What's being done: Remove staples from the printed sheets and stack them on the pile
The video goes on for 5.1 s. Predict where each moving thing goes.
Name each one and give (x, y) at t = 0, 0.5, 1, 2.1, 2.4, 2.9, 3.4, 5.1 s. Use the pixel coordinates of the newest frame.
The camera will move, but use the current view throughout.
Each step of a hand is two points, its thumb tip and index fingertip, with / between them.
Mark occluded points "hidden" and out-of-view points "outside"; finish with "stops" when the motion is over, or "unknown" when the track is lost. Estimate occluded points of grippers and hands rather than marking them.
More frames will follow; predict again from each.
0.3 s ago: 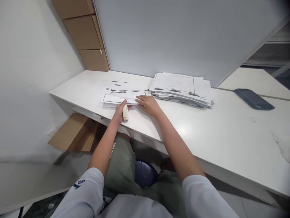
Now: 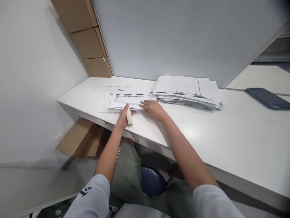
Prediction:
cream stapler: (129, 117) (130, 117) (130, 117) (130, 118) (129, 118) (133, 113) (129, 112) (130, 105)
printed sheets with thick border: (129, 102) (129, 101) outside (184, 85) stops
printed sheets with QR code and seal: hidden hidden (118, 101) (118, 101) (121, 101) (121, 99) (124, 97) (146, 89)
left hand: (129, 103)/(132, 104) (129, 103)/(131, 103) (130, 103)/(131, 103) (136, 106)/(139, 108) (137, 106)/(140, 110) (133, 101)/(137, 103) (128, 100)/(133, 100) (132, 94)/(134, 96)
right hand: (143, 111)/(139, 106) (147, 109)/(140, 102) (220, 45)/(222, 14) (137, 110)/(137, 99) (138, 108)/(137, 102) (140, 102)/(139, 102) (138, 108)/(134, 105) (159, 87)/(155, 86)

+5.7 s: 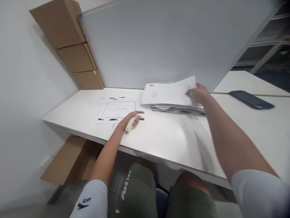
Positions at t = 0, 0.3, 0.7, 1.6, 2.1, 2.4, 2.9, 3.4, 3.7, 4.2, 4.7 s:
cream stapler: (130, 124) (130, 125) (131, 124) (131, 123) (129, 119) (128, 117) (129, 116) (124, 116) (123, 117) (123, 116) (123, 115)
printed sheets with QR code and seal: (163, 97) (170, 96) (175, 94) stops
printed sheets with thin border: (118, 110) (118, 110) (118, 110) (125, 109) (124, 105) (128, 104) (131, 103) (132, 104) stops
left hand: (138, 113)/(144, 113) (139, 116)/(145, 117) (140, 116)/(145, 117) (138, 113)/(143, 114) (130, 108)/(131, 107) (127, 107)/(129, 106) (130, 107)/(130, 107) (124, 107)/(129, 105) (123, 107)/(129, 106) (120, 107)/(124, 105) (121, 106)/(123, 106)

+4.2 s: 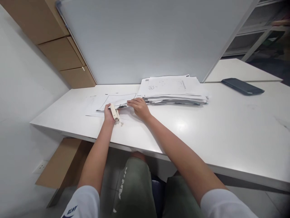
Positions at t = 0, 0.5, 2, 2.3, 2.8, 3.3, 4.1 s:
cream stapler: (114, 113) (114, 111) (120, 121) (118, 124) (117, 121) (118, 116) (116, 114)
printed sheets with thin border: (119, 102) (117, 101) (151, 85) (162, 88) stops
mostly blank white sheets: hidden hidden (100, 108) (100, 108) (110, 103) (127, 91) (131, 94)
left hand: (111, 103)/(115, 101) (111, 102)/(113, 102) (127, 113)/(133, 114) (125, 115)/(126, 118) (123, 111)/(125, 113) (118, 105)/(123, 103) (115, 102)/(118, 100)
right hand: (133, 104)/(125, 105) (133, 105)/(125, 104) (159, 79)/(164, 80) (125, 120)/(124, 109) (136, 93)/(133, 87) (152, 81)/(155, 74) (153, 81)/(155, 75)

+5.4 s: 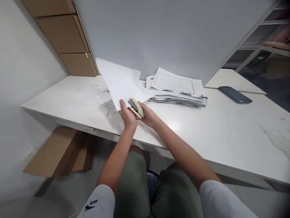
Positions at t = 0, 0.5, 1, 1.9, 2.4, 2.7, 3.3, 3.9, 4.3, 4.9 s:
cream stapler: (136, 108) hidden hidden (149, 103) (148, 103) (147, 103) (149, 102) (144, 106) (140, 108) (139, 112)
mostly blank white sheets: (122, 84) (131, 72) (129, 82) (127, 96) (131, 99) (130, 100) (132, 100) (132, 106) (128, 107) (122, 106)
left hand: (121, 100)/(122, 96) (159, 106)/(149, 88) (171, 126)/(161, 108) (155, 119)/(138, 109) (159, 118)/(148, 106) (160, 118)/(150, 107) (159, 120)/(155, 115) (153, 121)/(147, 117) (149, 121)/(142, 119) (124, 116)/(130, 113)
right hand: (138, 99)/(134, 108) (151, 99)/(140, 91) unknown

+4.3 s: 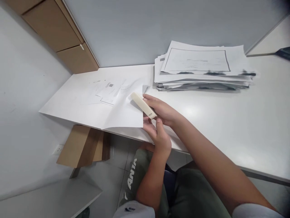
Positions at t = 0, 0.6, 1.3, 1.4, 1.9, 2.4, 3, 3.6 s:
cream stapler: (144, 106) (143, 110) (148, 105) (149, 101) (151, 101) (146, 99) (176, 88) (172, 85)
mostly blank white sheets: (126, 108) (121, 106) (126, 99) (126, 97) (120, 106) (120, 108) (120, 99) (120, 99)
left hand: (156, 120)/(148, 118) (127, 116)/(133, 111) (129, 113)/(136, 106) (125, 116)/(132, 102) (121, 178)/(107, 124) (126, 188)/(113, 126) (115, 136)/(110, 107) (185, 122)/(156, 99)
right hand: (139, 98)/(141, 102) (138, 102)/(138, 115) (142, 97)/(144, 108) (144, 95)/(143, 103) (147, 94)/(148, 101) (147, 95)/(147, 101) (180, 71)/(157, 86) (178, 73)/(154, 71)

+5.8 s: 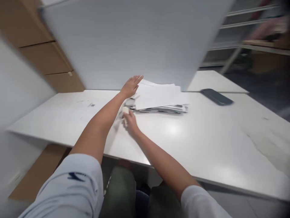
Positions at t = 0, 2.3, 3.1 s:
cream stapler: (126, 112) (130, 114) (128, 118)
printed sheet with QR code: (86, 110) (107, 112) (95, 110)
left hand: (135, 87)/(140, 79) (109, 125)/(118, 124) (111, 119)/(117, 115)
right hand: (124, 112)/(125, 114) (122, 109)/(122, 113) (122, 113)/(121, 121)

